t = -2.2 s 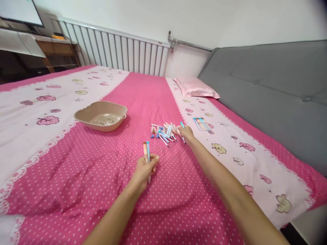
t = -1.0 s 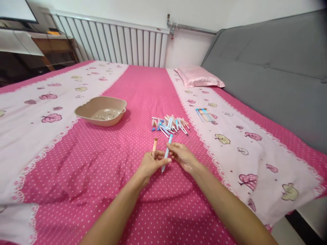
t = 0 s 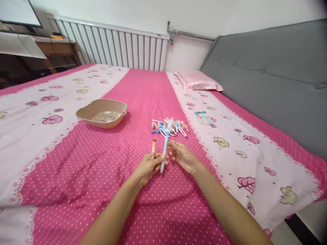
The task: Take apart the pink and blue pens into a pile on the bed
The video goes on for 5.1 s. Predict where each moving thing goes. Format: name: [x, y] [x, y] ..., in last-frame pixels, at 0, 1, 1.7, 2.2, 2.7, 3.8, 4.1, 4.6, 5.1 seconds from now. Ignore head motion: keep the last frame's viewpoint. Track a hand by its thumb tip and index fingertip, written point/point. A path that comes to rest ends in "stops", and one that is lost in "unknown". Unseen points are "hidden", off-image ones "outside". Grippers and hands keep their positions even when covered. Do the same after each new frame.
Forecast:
blue pen: [165, 153] [165, 162] [161, 159] hidden hidden hidden hidden hidden hidden
pink pen: [153, 149] [156, 149] [150, 150] [149, 149] [160, 153] [168, 153] [168, 149] [167, 150] [162, 150]
pen refill with blue top: hidden [182, 142] [174, 158] [176, 123] hidden hidden hidden hidden hidden
left hand: [168, 157]/[169, 163] [165, 157]/[170, 163] [167, 154]/[164, 159] [163, 153]/[160, 154] [170, 167]/[172, 162] [166, 151]/[172, 158] [169, 156]/[165, 158] [169, 157]/[163, 154] [160, 150]/[160, 159]
right hand: [169, 144]/[167, 146] [177, 145]/[178, 140] [167, 145]/[168, 150] [172, 121]/[172, 123] [158, 155]/[156, 159] [171, 145]/[166, 146] [168, 147]/[165, 146] [169, 146]/[167, 145] [179, 138]/[179, 138]

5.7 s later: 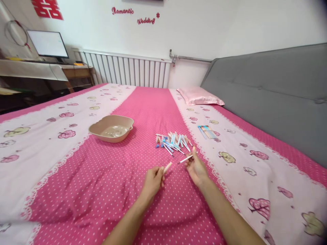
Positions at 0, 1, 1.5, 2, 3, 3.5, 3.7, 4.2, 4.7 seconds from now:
bunch of pink and blue pens: [207, 132] [207, 132] [205, 126] [202, 125] [162, 160] [164, 167] [164, 168] [162, 165] [160, 166]
left hand: [166, 166]/[165, 176] [162, 165]/[154, 158] unknown
right hand: [193, 148]/[191, 154] [187, 133]/[191, 130] [201, 131]/[212, 129] [202, 132]/[205, 130] [161, 165]/[160, 168] [158, 144]/[158, 147] [160, 140]/[161, 147] [161, 136]/[164, 139] [166, 140]/[167, 139]

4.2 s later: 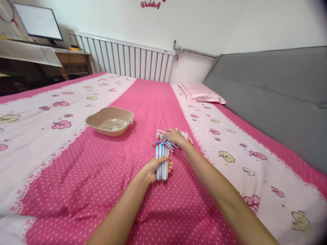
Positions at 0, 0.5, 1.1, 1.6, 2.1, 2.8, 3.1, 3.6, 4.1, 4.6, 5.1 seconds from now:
bunch of pink and blue pens: [162, 162] [161, 163] [163, 166] [164, 168] [165, 169] [165, 169] [166, 169] [166, 170] [166, 170] stops
pen refill with pink top: hidden hidden hidden hidden hidden hidden hidden hidden hidden [189, 152] [198, 145]
left hand: [168, 157]/[170, 160] [167, 158]/[171, 160] [169, 164]/[169, 164] [172, 162]/[170, 165] [176, 168]/[173, 167] [174, 167]/[174, 168] [174, 167]/[175, 167] [175, 168]/[175, 168] [176, 168]/[175, 169] [175, 169]/[174, 168] [174, 169]/[172, 171]
right hand: [162, 132]/[165, 136] [168, 136]/[168, 135] [179, 147]/[179, 153] [181, 145]/[183, 152] [175, 152]/[176, 155] [176, 153]/[177, 155] [179, 153]/[177, 152] [179, 154]/[177, 150] [178, 154]/[177, 152] [185, 150]/[186, 150] [197, 142]/[198, 144]

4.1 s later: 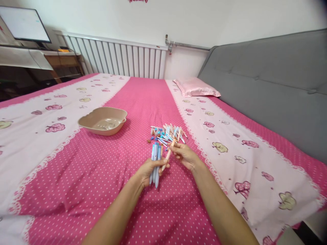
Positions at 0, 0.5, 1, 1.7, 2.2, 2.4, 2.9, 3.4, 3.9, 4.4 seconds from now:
bunch of pink and blue pens: [155, 164] [155, 164] [154, 164] [152, 156] [158, 160] [157, 159] stops
blue pen: hidden hidden hidden hidden [162, 163] [163, 162] [168, 155] stops
pen refill with pink top: hidden [179, 145] [189, 139] [176, 147] hidden hidden hidden hidden hidden hidden
left hand: [167, 162]/[167, 162] [167, 162]/[165, 162] [166, 162]/[164, 165] [166, 156]/[162, 153] [171, 163]/[168, 160] [170, 159]/[167, 158] [166, 156]/[163, 158] [170, 161]/[164, 160] [167, 158]/[165, 160] [167, 160]/[166, 161]
right hand: [168, 148]/[168, 146] [176, 143]/[176, 144] [189, 136]/[190, 137] [175, 147]/[176, 141] [161, 155]/[162, 155] [164, 153]/[164, 155] [169, 145]/[172, 147] [163, 149]/[167, 152] [168, 147]/[164, 145] [167, 149]/[166, 144]

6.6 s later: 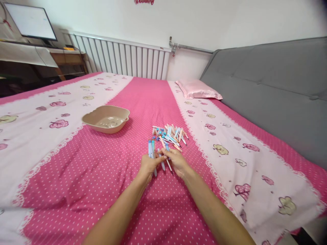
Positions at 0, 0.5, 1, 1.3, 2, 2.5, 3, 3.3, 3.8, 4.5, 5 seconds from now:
bunch of pink and blue pens: [152, 155] [150, 156] [156, 159] [156, 160] [155, 160] [155, 159] [156, 159] [156, 160] stops
blue pen: [161, 160] [170, 140] hidden hidden hidden hidden hidden hidden hidden hidden hidden
pink pen: hidden hidden [160, 158] [167, 154] [164, 159] [166, 157] [165, 160] [165, 159] [167, 160] [167, 158] [166, 164]
left hand: [168, 157]/[159, 160] [163, 152]/[157, 157] [165, 161]/[165, 158] [167, 160]/[168, 157] [170, 159]/[165, 164] [168, 157]/[169, 160] [172, 163]/[165, 164] [169, 158]/[168, 162] stops
right hand: [161, 149]/[159, 153] [166, 132]/[168, 136] [158, 150]/[158, 156] [167, 147]/[165, 149] [164, 151]/[166, 155] [167, 150]/[166, 150] [165, 152]/[169, 152] [168, 151]/[167, 148] [166, 150]/[167, 150] [167, 149]/[167, 148] [173, 149]/[174, 150]

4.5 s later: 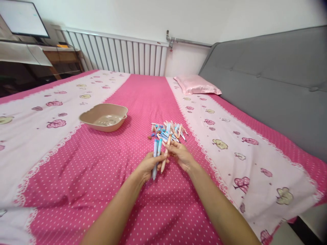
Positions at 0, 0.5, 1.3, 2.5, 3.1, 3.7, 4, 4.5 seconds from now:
pink pen: [166, 154] [165, 160] [159, 153] hidden hidden hidden hidden hidden
pen refill with pink top: hidden [174, 143] [169, 159] [186, 132] hidden hidden hidden hidden
left hand: [169, 155]/[168, 159] [169, 156]/[168, 160] [166, 151]/[162, 153] [163, 154]/[162, 152] [167, 156]/[166, 156] [171, 158]/[165, 158] stops
right hand: [166, 145]/[166, 144] [171, 145]/[173, 146] [164, 146]/[163, 151] [181, 127]/[181, 131] [168, 146]/[168, 148] [165, 149]/[166, 151] [164, 152]/[165, 153] [164, 152]/[164, 152]

